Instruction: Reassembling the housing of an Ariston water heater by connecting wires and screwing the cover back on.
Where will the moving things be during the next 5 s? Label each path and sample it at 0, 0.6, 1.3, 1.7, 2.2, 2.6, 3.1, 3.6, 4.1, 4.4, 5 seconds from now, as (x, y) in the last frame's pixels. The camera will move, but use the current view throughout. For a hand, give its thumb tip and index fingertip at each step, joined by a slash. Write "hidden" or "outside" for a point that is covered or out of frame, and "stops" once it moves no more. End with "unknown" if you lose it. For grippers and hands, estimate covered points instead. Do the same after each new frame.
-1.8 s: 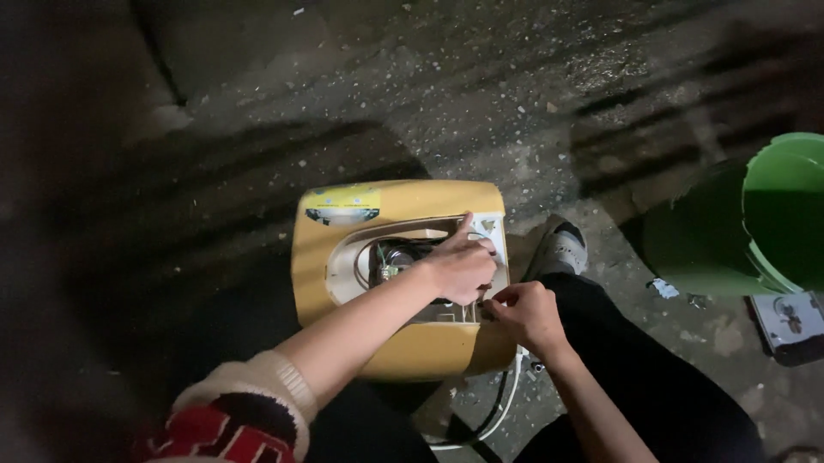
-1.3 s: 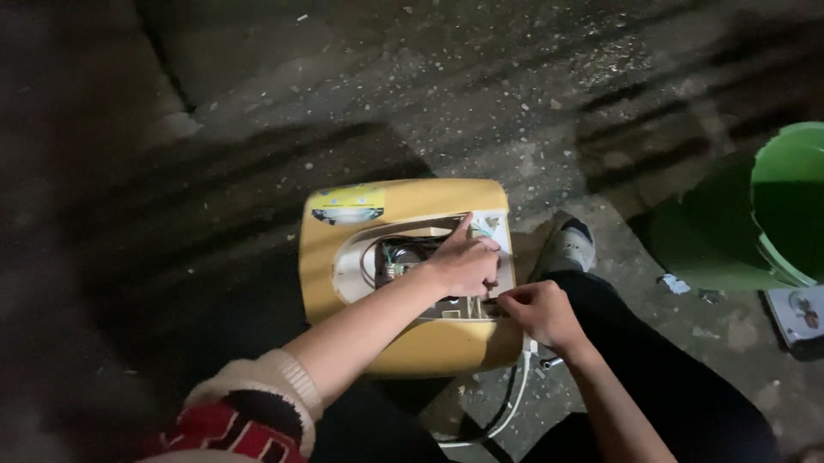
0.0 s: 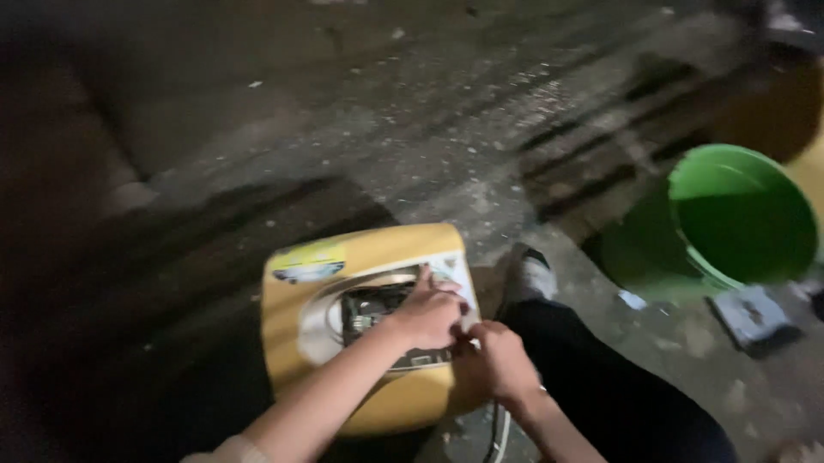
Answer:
left hand: (447, 335)/(451, 328) (457, 302)/(444, 313) (450, 314)/(462, 310) (454, 318)/(460, 310) (449, 306)/(455, 306) (448, 309)/(451, 309) (451, 322)/(452, 310) (443, 307)/(450, 302) (457, 338)/(463, 331) (465, 339)/(457, 342) (450, 337)/(451, 335)
right hand: (466, 353)/(466, 345) (474, 351)/(468, 345) (500, 329)/(497, 322) (501, 328)/(499, 322) (475, 333)/(469, 327) (469, 336)/(461, 336) (466, 333)/(460, 330) (465, 339)/(461, 344) (467, 338)/(472, 337) (472, 350)/(468, 349) (466, 348)/(468, 346)

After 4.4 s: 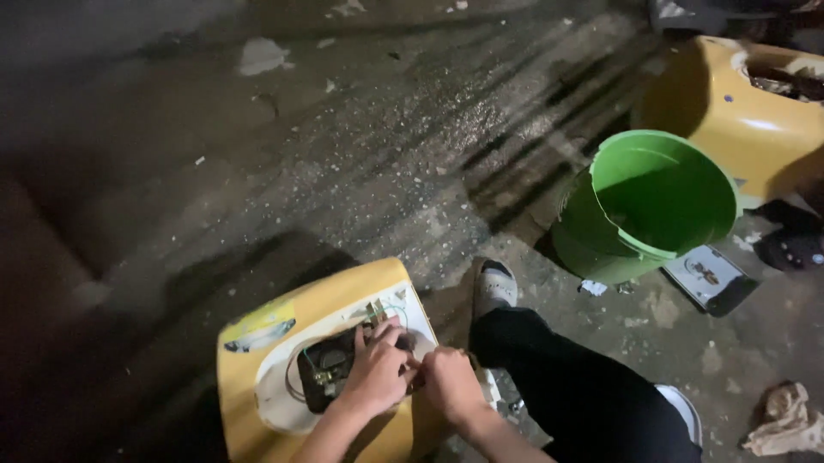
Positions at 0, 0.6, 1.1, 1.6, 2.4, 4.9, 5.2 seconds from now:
left hand: (417, 371)/(411, 376) (404, 372)/(405, 370) (401, 368)/(402, 368) (400, 369)/(399, 365) (407, 365)/(405, 363) unknown
right hand: (429, 380)/(426, 379) (423, 379)/(425, 376) (417, 373)/(427, 369) (415, 370)/(420, 363) (431, 371)/(427, 361) outside outside

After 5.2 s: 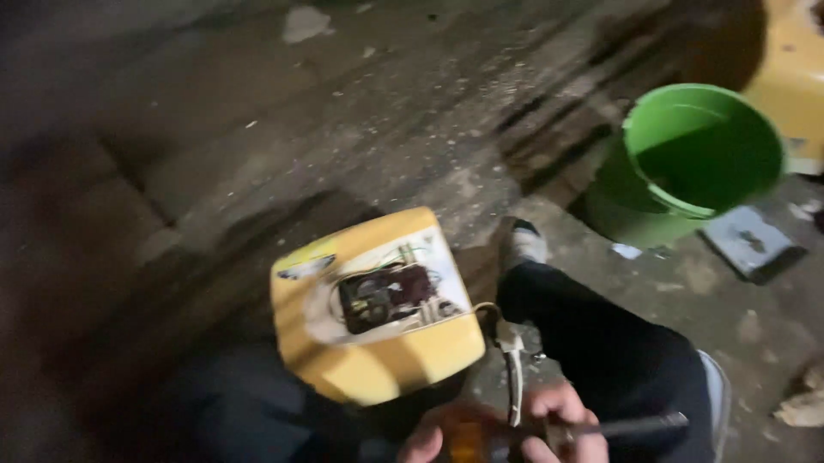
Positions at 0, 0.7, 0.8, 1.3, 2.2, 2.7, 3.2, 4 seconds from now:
screwdriver with amber and black handle: (547, 433) (411, 284) (414, 282) (422, 286) (429, 296) (451, 269) (440, 273) hidden
left hand: (426, 441)/(479, 418) (431, 290)/(418, 292) (433, 288)/(419, 293) (440, 293)/(427, 296) (430, 313)/(440, 295) (465, 288)/(433, 290) (430, 290)/(445, 274) (462, 268)/(455, 254)
right hand: (547, 452)/(538, 432) (448, 320)/(453, 307) (448, 319)/(452, 309) (451, 319)/(452, 310) (455, 321)/(457, 309) (453, 321)/(459, 317) (451, 313)/(450, 298) (443, 296)/(451, 285)

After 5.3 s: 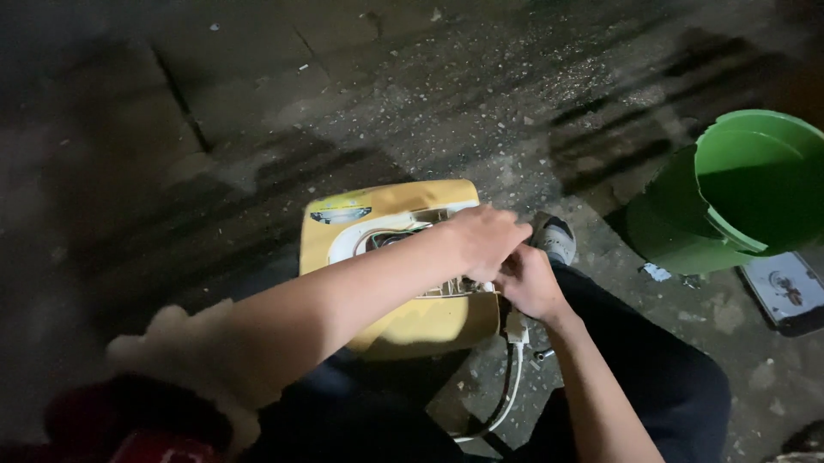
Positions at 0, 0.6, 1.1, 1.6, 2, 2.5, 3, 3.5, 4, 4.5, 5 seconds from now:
left hand: (501, 257)/(512, 245) (513, 248)/(513, 246) (502, 250)/(519, 244) (518, 258)/(510, 242) (499, 269)/(503, 244) (497, 271)/(492, 256) (480, 262)/(489, 242) (483, 272)/(488, 257) (507, 280)/(522, 257) (488, 278)/(511, 245) (498, 274)/(492, 248)
right hand: (497, 271)/(496, 266) (490, 280)/(497, 268) (489, 275)/(492, 264) (492, 277)/(497, 276) (484, 277)/(492, 276) (500, 279)/(494, 271) (547, 288)/(537, 269) (536, 290)/(548, 274) (540, 275)/(542, 271) (541, 280)/(545, 273) (542, 267)/(543, 269)

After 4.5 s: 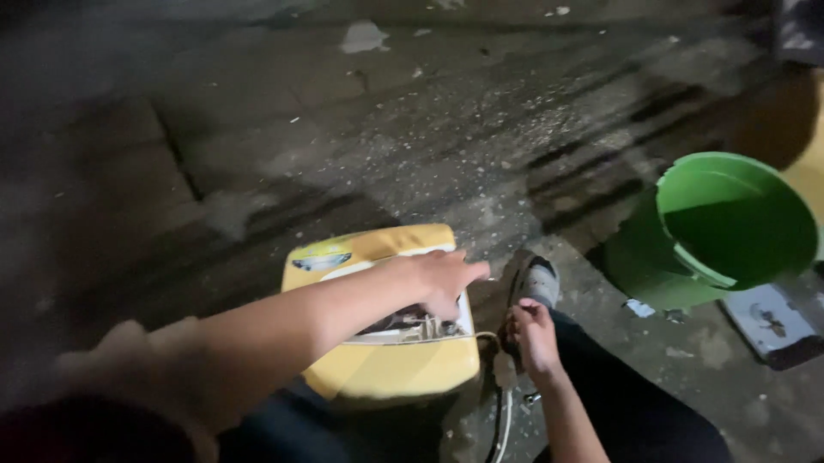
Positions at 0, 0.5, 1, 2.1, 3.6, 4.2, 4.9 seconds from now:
screwdriver with amber and black handle: hidden hidden hidden hidden (341, 240) (389, 283) (404, 295)
left hand: (455, 307)/(478, 273) (465, 303)/(460, 276) (465, 302)/(452, 274) (468, 288)/(459, 273) (333, 258)/(333, 241) (377, 290)/(379, 276) (391, 299)/(385, 292)
right hand: (514, 307)/(518, 299) (514, 294)/(516, 296) (514, 291)/(517, 300) (509, 292)/(513, 292) (447, 311)/(450, 298) (441, 305)/(453, 282) (443, 310)/(468, 263)

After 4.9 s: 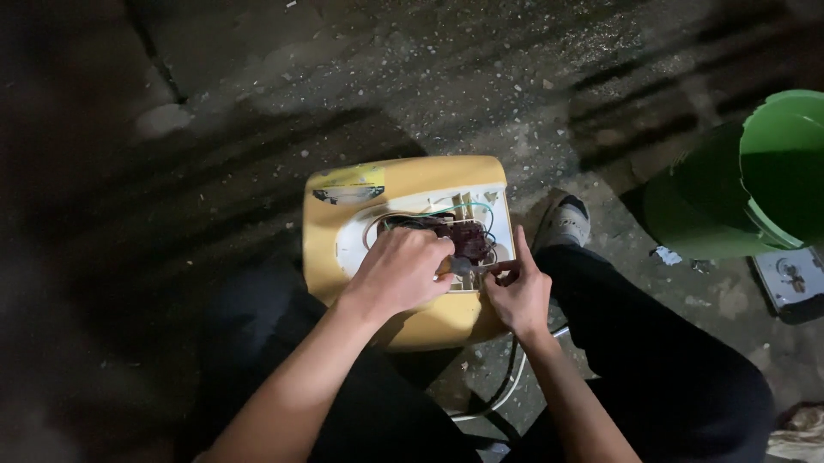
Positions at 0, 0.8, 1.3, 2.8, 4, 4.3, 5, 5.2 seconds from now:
left hand: (448, 271)/(439, 261) (510, 256)/(523, 245) (523, 264)/(538, 251) (530, 271)/(517, 241) (511, 271)/(522, 269) (523, 283)/(507, 259) (512, 264)/(500, 257) (507, 276)/(506, 260)
right hand: (491, 280)/(523, 229) (508, 283)/(509, 271) (505, 284)/(513, 273) (500, 276)/(508, 263) (494, 297)/(500, 282) (494, 285)/(498, 270) (502, 289)/(505, 282) (501, 290)/(505, 280)

